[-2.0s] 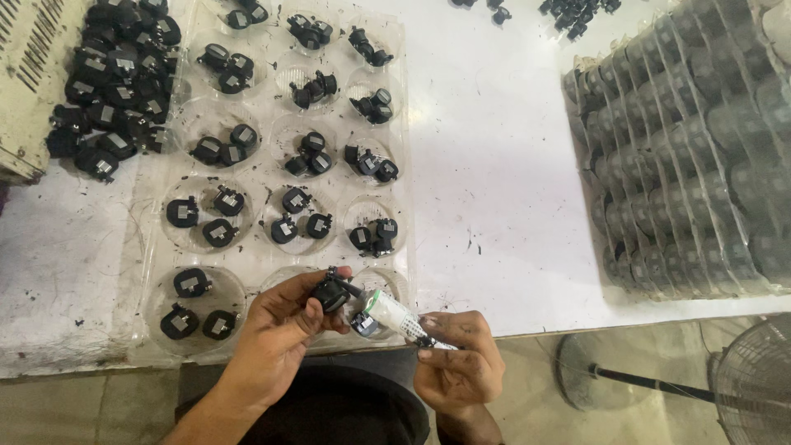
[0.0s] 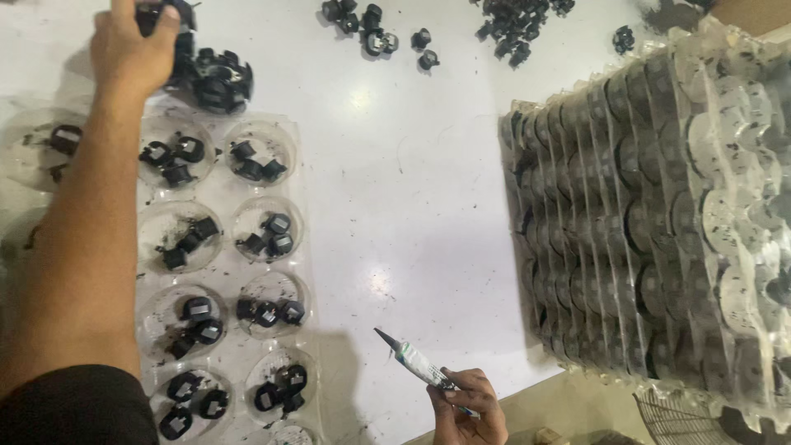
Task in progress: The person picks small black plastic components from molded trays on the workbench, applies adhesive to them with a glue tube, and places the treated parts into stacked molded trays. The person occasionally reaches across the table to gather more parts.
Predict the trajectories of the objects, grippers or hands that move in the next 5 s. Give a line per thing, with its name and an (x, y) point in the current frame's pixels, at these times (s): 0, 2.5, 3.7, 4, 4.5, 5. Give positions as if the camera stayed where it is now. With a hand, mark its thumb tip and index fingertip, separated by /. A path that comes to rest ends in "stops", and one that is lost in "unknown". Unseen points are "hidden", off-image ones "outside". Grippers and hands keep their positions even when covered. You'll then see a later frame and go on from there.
white glue tube with black nozzle: (418, 363) hidden outside (339, 415) (514, 403) (587, 353)
black spoked stator ring: hidden (14, 24) (313, 91) (402, 240) (507, 323) (455, 292)
black spoked stator ring: (161, 22) (465, 199) stops
right hand: (434, 383)/(453, 396) outside (271, 92)/(284, 51) (385, 253)/(386, 216) (536, 402)/(516, 375) (601, 368)/(596, 349)

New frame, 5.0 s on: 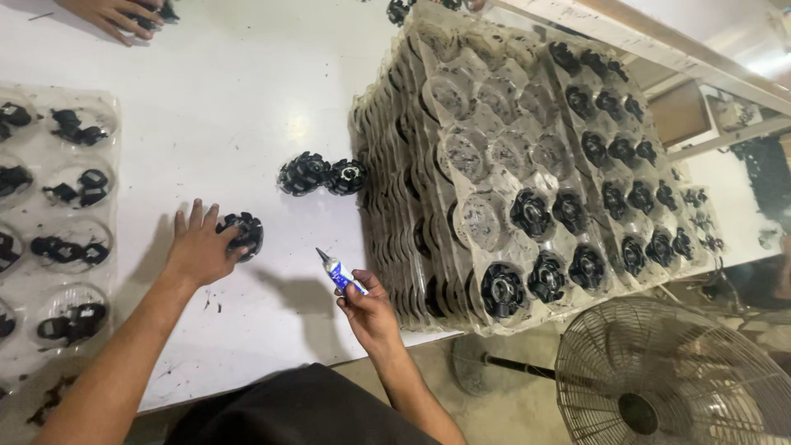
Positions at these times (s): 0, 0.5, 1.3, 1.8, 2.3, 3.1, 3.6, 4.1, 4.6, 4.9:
white glue tube with black nozzle: (342, 277) (407, 289) (417, 277) (415, 273) (414, 274) (420, 275) (422, 274) (609, 350) (470, 331) (402, 307)
black spoked stator ring: (240, 232) (290, 224) (364, 209) (368, 207) (363, 203) (352, 218) (355, 222) (494, 220) (484, 220) (484, 220)
left hand: (242, 251)/(234, 231) (270, 255)/(277, 188) (350, 199)/(386, 183) (354, 189)/(387, 184) (348, 187)/(379, 180) (323, 189)/(358, 181) (327, 189)/(365, 187) (509, 189)/(507, 188) (305, 203)/(304, 194) (246, 268)/(235, 246)
right hand: (352, 289)/(356, 275) (414, 304)/(440, 306) (435, 295)/(450, 316) (433, 303)/(448, 314) (435, 301)/(450, 315) (443, 305)/(457, 314) (440, 297)/(459, 313) (603, 359)/(618, 390) (479, 342)/(502, 363) (416, 319)/(441, 332)

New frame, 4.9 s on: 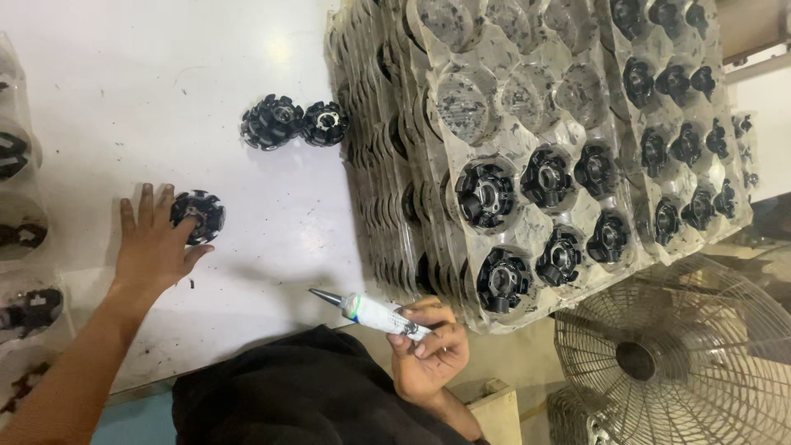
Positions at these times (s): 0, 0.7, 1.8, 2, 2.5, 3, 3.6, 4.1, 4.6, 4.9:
white glue tube with black nozzle: (378, 316) (383, 286) (356, 349) (357, 347) (357, 345) (360, 342) (414, 331) (478, 343) (384, 314) (365, 281)
black spoked stator ring: (196, 216) (145, 310) (256, 312) (256, 308) (237, 295) (257, 286) (294, 223) (484, 116) (464, 108) (464, 108)
left hand: (206, 248)/(190, 223) (142, 400)/(50, 263) (199, 344)/(276, 277) (200, 333)/(274, 272) (142, 303)/(222, 253) (183, 276)/(249, 244) (238, 196)/(297, 179) (467, 96)/(494, 80) (200, 257)/(188, 228) (199, 252)/(185, 237)
right hand: (394, 333)/(425, 346) (402, 308)/(430, 311) (387, 376)/(406, 403) (385, 375)/(406, 405) (386, 370)/(405, 402) (387, 370)/(407, 400) (426, 351)/(453, 392) (482, 363)/(501, 397) (399, 328)/(430, 350) (382, 301)/(409, 303)

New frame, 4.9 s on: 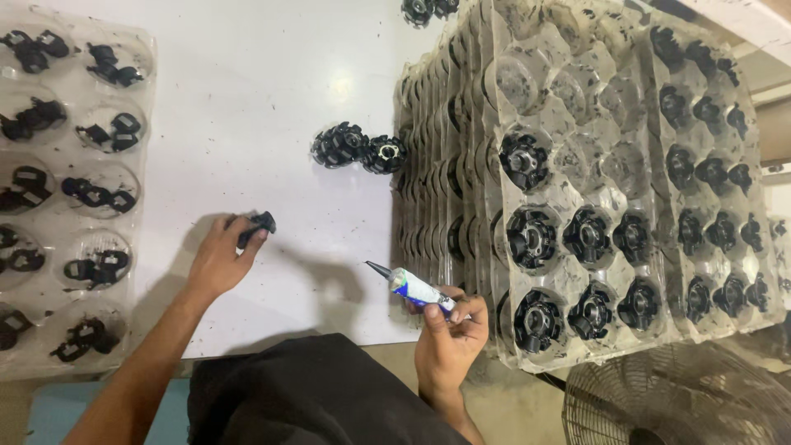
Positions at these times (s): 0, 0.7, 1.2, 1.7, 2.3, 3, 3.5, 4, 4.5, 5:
white glue tube with black nozzle: (418, 290) (400, 323) (400, 328) (403, 330) (410, 316) (472, 332) (547, 381) (505, 364) (472, 328) (399, 298)
black spoked stator ring: (256, 227) (327, 265) (336, 267) (331, 264) (330, 254) (381, 209) (585, 177) (579, 165) stops
black spoked stator ring: (339, 145) (339, 145) (339, 145) (339, 145) (339, 145) (339, 145) (339, 145) (348, 144) (337, 178) (306, 213)
left hand: (265, 241)/(255, 227) (280, 276)/(340, 235) (312, 283)/(356, 244) (291, 260)/(339, 228) (279, 236)/(329, 213) (356, 175)/(397, 168) (603, 150)/(604, 151) (357, 146)/(367, 128) (345, 181)/(343, 173) (257, 168)/(330, 163)
right hand: (431, 311)/(454, 318) (414, 336)/(441, 371) (420, 345)/(443, 380) (424, 344)/(448, 382) (425, 330)/(454, 367) (480, 351)/(502, 386) (550, 401)/(559, 438) (511, 381)/(528, 413) (479, 347)/(499, 373) (412, 314)/(435, 340)

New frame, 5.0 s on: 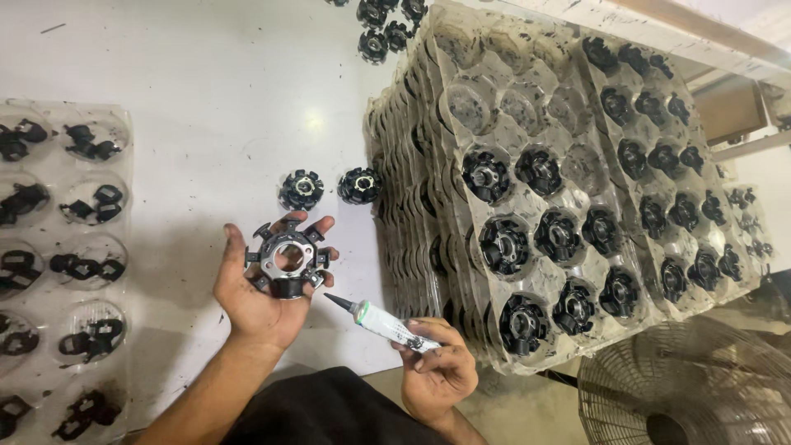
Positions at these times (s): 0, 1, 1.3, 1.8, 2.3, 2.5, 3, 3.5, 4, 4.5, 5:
white glue tube with black nozzle: (386, 325) (383, 345) (386, 345) (393, 343) (388, 338) (411, 334) (539, 410) (520, 389) (499, 390) (443, 363) (405, 340)
black spoked stator ring: (289, 257) (316, 289) (316, 288) (311, 293) (313, 290) (329, 277) (594, 145) (580, 168) stops
black spoked stator ring: (300, 189) (300, 189) (300, 189) (300, 189) (300, 189) (300, 189) (300, 189) (300, 189) (300, 189) (305, 190) (304, 248)
left hand: (235, 227)/(303, 210) (282, 287)/(324, 269) (279, 283)/(321, 266) (263, 282)/(304, 253) (271, 273)/(314, 256) (292, 250)/(334, 236) (603, 114)/(592, 119) (588, 174)/(587, 164) (507, 156)/(521, 143) (305, 208)/(305, 185) (276, 278)/(293, 216)
right hand: (400, 338)/(424, 360) (407, 362)/(427, 389) (412, 368)/(431, 391) (412, 358)/(435, 386) (409, 356)/(433, 382) (431, 359)/(456, 389) (543, 426)/outside (527, 406)/(542, 438) (505, 406)/(523, 434) (455, 382)/(477, 403) (417, 356)/(445, 378)

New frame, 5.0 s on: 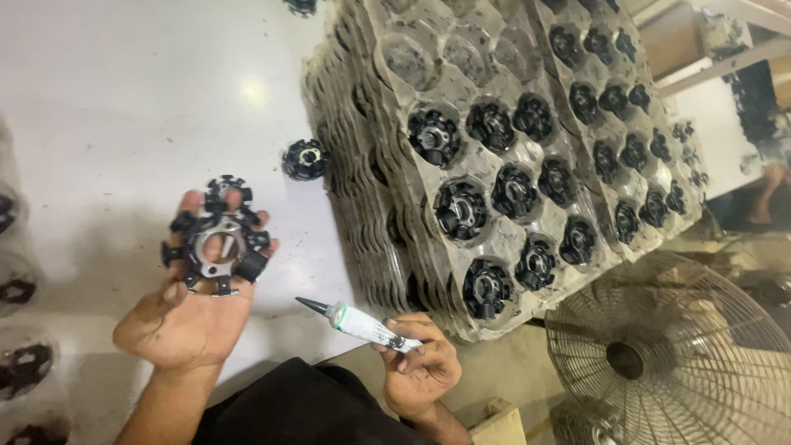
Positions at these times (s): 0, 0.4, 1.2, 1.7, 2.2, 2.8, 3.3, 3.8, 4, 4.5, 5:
white glue tube with black nozzle: (363, 326) (348, 341) (345, 344) (349, 334) (345, 332) (442, 347) (427, 327) (401, 306) (392, 297) (351, 310) (330, 346)
black spoked stator ring: (219, 248) (234, 318) (244, 307) (252, 295) (255, 290) (336, 91) (407, 57) stops
black spoked stator ring: (229, 193) (229, 193) (229, 193) (229, 193) (229, 193) (229, 193) (229, 193) (227, 194) (233, 218) (146, 250) (184, 319)
left hand: (183, 291)/(199, 212) (176, 347)/(251, 276) (194, 313)/(255, 272) (190, 288)/(242, 254) (198, 278)/(252, 253) (301, 59)/(330, 64) unknown
right hand: (378, 342)/(410, 360) (359, 352)/(393, 383) (372, 351)/(399, 385) (376, 348)/(400, 375) (371, 344)/(395, 372) (447, 358)/(473, 388) (433, 342)/(458, 369) (414, 322)/(438, 338) (401, 313)/(428, 323) (363, 327)/(398, 335) (347, 353)/(378, 385)

